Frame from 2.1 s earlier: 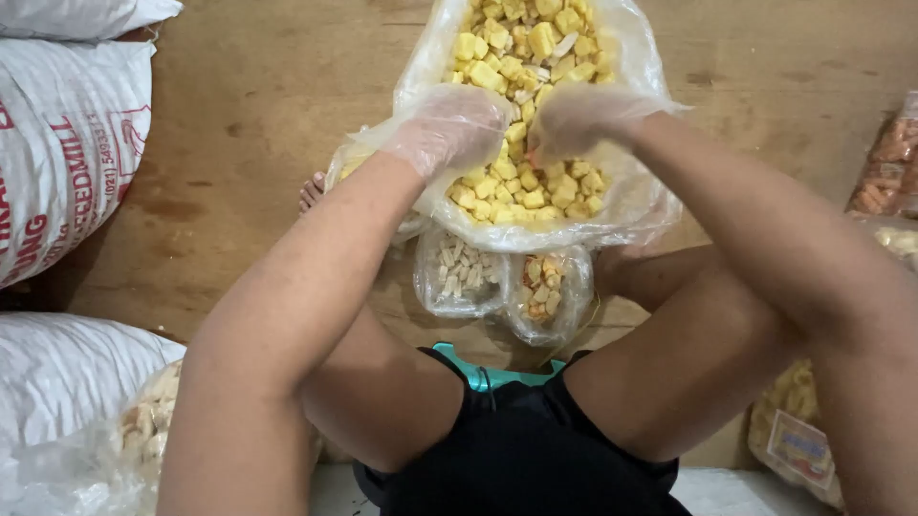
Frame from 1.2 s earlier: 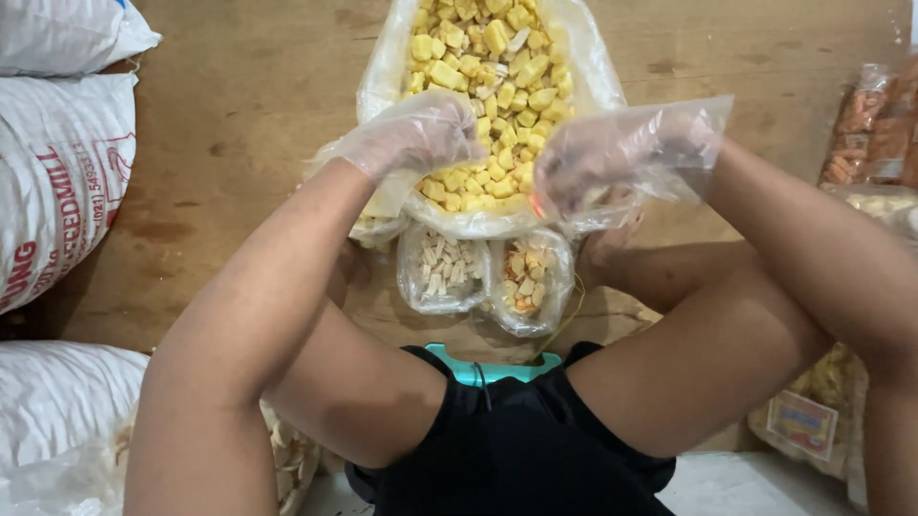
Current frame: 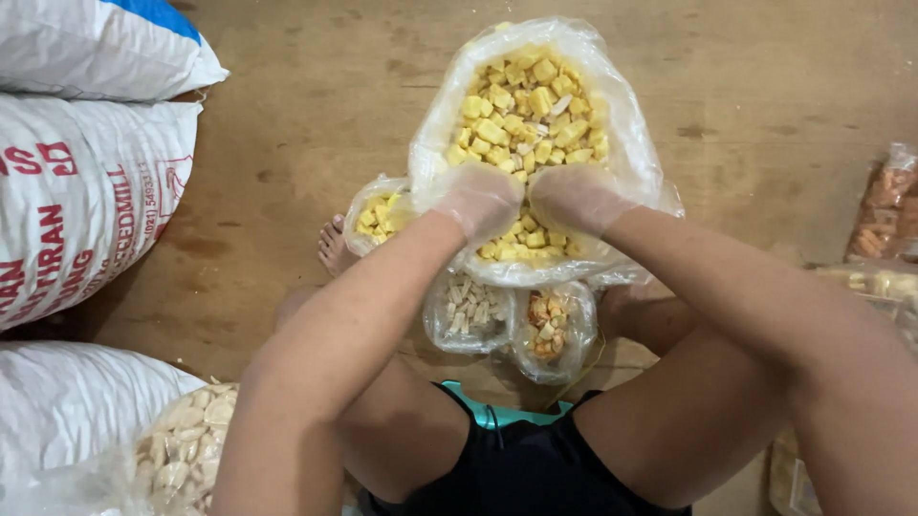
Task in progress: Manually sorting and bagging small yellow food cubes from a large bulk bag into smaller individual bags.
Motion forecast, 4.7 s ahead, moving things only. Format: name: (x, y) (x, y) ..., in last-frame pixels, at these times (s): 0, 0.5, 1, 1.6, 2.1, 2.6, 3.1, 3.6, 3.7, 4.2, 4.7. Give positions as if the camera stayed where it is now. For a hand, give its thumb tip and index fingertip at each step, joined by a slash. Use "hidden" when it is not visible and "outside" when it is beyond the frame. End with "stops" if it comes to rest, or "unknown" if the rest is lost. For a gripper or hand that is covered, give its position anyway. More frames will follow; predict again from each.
left hand: (503, 217)/(499, 215) (496, 205)/(492, 202) (522, 181)/(495, 189) (376, 205)/(364, 218) (420, 180)/(408, 195) (503, 195)/(480, 208) (480, 185)/(482, 203) (480, 181)/(477, 199) (499, 189)/(483, 198) (534, 223)/(511, 223) (517, 273)/(474, 272)
right hand: (550, 212)/(547, 213) (568, 190)/(571, 195) (526, 175)/(531, 178) (585, 149)/(591, 132) (570, 198)/(524, 181) (546, 161)/(536, 159) (539, 165)/(534, 166) (546, 181)/(548, 184) (537, 180)/(544, 182) (551, 207)/(538, 193) (551, 179)/(546, 170)

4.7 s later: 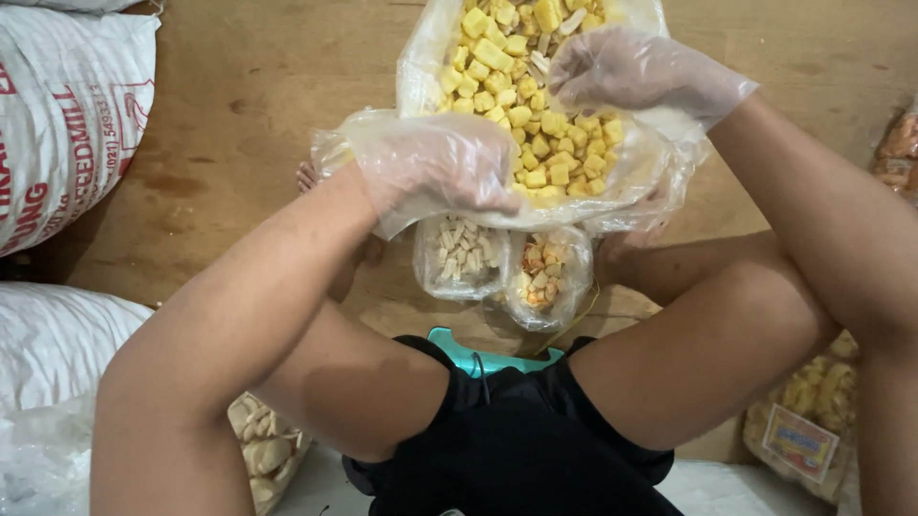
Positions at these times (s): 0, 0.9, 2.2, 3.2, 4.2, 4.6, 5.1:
handful of white snack pieces: hidden hidden (531, 85) (626, 93) hidden hidden hidden
left hand: (519, 207)/(472, 203) (472, 126)/(475, 141) (476, 99)/(485, 119) (512, 207)/(479, 218) (551, 144)/(483, 152) (512, 216)/(487, 226) (495, 222)/(471, 222)
right hand: (560, 102)/(554, 92) (548, 79)/(557, 100) (527, 103)/(558, 110) (600, 121)/(584, 113) (551, 114)/(543, 139) (527, 105)/(536, 117) (535, 120)/(526, 120)

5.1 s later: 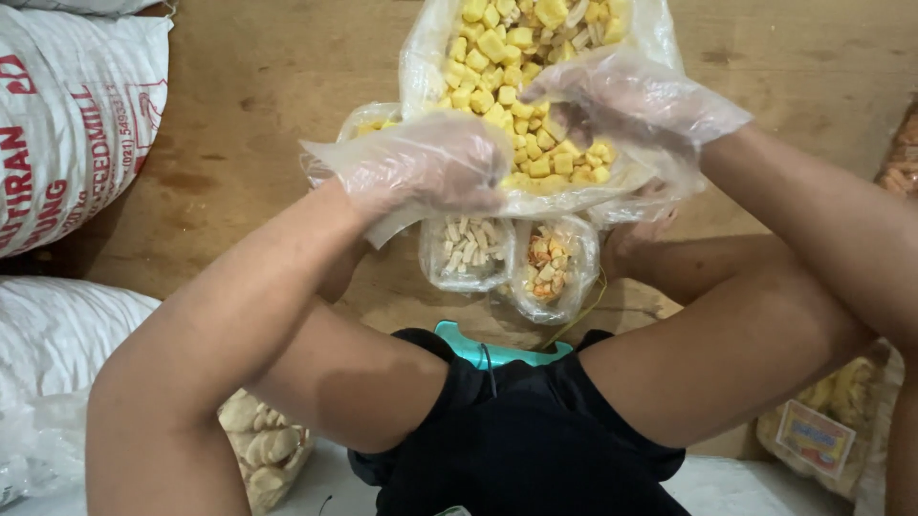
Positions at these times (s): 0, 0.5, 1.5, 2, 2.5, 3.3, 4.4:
left hand: (497, 207)/(473, 206) (568, 146)/(582, 157) (482, 212)/(461, 197) (450, 124)/(455, 149) (475, 115)/(460, 131) (507, 185)/(480, 186) (493, 27)/(499, 52)
right hand: (536, 105)/(528, 106) (546, 114)/(516, 73) (583, 19)/(566, 19) (524, 91)/(539, 113) (505, 114)/(522, 137) (561, 78)/(558, 92) (561, 43)/outside

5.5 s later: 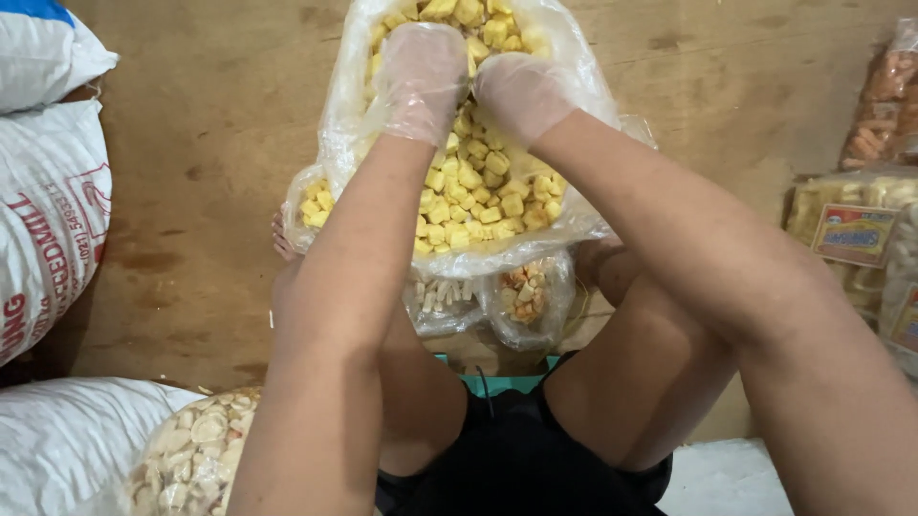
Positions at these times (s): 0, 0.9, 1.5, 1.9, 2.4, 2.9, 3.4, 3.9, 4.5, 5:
handful of pale snack pieces: hidden (496, 126) (499, 130) (494, 130) (478, 141) hidden hidden hidden hidden hidden
left hand: (428, 67)/(428, 74) (466, 167)/(440, 134) (489, 184)/(441, 180) (468, 192)/(443, 196) (454, 332)/(434, 309) (464, 200)/(422, 214) (468, 282)/(430, 300) (434, 261)/(414, 257) (457, 213)/(422, 212) (428, 188)/(368, 207)
right hand: (509, 88)/(508, 109) (492, 151)/(480, 137) (478, 147)/(484, 154) (478, 163)/(486, 171) (481, 136)/(463, 131) (465, 160)/(479, 150) (467, 153)/(472, 164) (502, 182)/(507, 186) (456, 176)/(467, 175) (444, 133)/(449, 152)

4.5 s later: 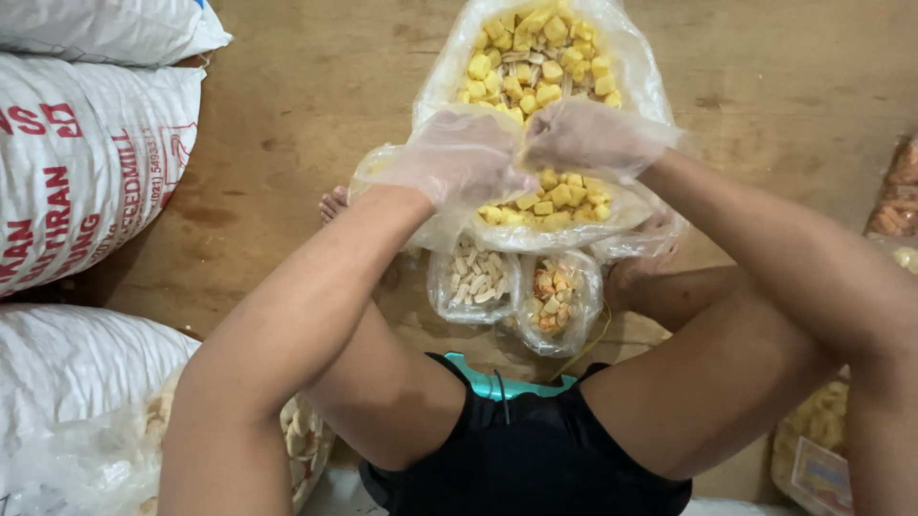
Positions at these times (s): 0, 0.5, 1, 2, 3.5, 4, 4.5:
left hand: (525, 187)/(491, 184) (508, 157)/(457, 159) (399, 175)/(370, 185) (521, 146)/(473, 141) (507, 162)/(457, 150) (499, 147)/(457, 144) (350, 150)/(355, 158)
right hand: (522, 164)/(531, 166) (527, 116)/(528, 134) (537, 111)/(543, 125) (526, 128)/(529, 153) (528, 147)/(534, 162) (523, 118)/(522, 133) (669, 24)/(681, 19)

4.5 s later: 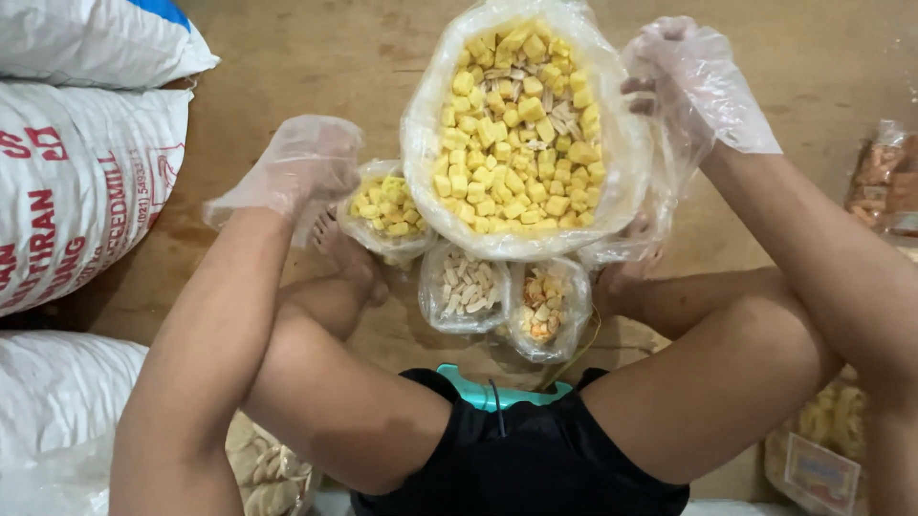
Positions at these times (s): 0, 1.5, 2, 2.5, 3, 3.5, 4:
large clear bag of yellow cubes: (519, 129) (519, 173) (508, 143) (506, 148) (505, 137) (505, 139) (505, 151)
left hand: (337, 167)/(342, 175) (491, 40)/(485, 74) (362, 67)/(354, 74) (375, 130)/(386, 129) (405, 182)/(396, 220) (334, 229)/(324, 199) (343, 210)/(330, 189)
right hand: (637, 41)/(647, 37) (565, 93)/(559, 106) (591, 63)/(608, 88) (605, 170)/(599, 155) (606, 205)/(598, 195) (554, 219)/(558, 209) (580, 230)/(589, 222)

